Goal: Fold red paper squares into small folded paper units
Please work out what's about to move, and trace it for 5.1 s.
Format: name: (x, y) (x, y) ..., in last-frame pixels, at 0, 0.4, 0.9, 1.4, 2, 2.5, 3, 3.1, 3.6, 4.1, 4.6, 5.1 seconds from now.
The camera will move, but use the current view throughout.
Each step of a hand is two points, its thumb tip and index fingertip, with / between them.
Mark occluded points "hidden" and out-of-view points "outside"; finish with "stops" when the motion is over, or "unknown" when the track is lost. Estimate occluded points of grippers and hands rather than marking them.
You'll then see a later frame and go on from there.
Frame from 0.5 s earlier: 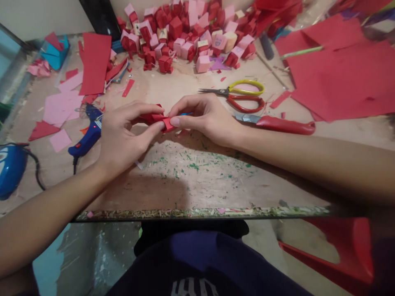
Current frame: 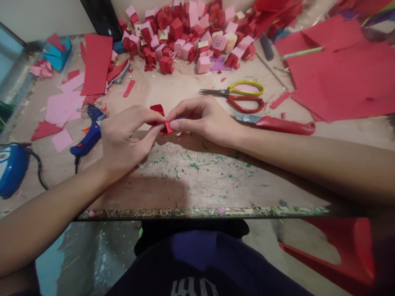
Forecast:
small folded red paper piece: (168, 127) (167, 129) (170, 124) (170, 125) (168, 131) (170, 122) (172, 104) (169, 105) (167, 125) (166, 128) (166, 130) (168, 132)
dark red folded paper cup unit: (157, 109) (157, 109) (157, 109) (157, 109) (157, 109) (157, 109) (156, 112) (158, 116) (159, 125) (158, 128) (156, 127) (162, 132)
left hand: (163, 123)/(169, 124) (164, 122)/(167, 128) (166, 122)/(168, 123) (166, 121)/(168, 122) (164, 127)/(167, 132) (163, 119)/(167, 121) (147, 120)/(165, 102) (154, 125)/(170, 111) (167, 136)/(168, 133) (168, 136)/(167, 131) stops
right hand: (166, 127)/(167, 125) (166, 128)/(167, 126) (167, 123)/(171, 120) (168, 123)/(170, 120) (165, 132)/(168, 129) (166, 123)/(171, 120) (172, 104)/(173, 101) (171, 108)/(169, 105) (170, 123)/(165, 126) (170, 129)/(164, 132) (168, 130)/(164, 132) (171, 133)/(165, 136)

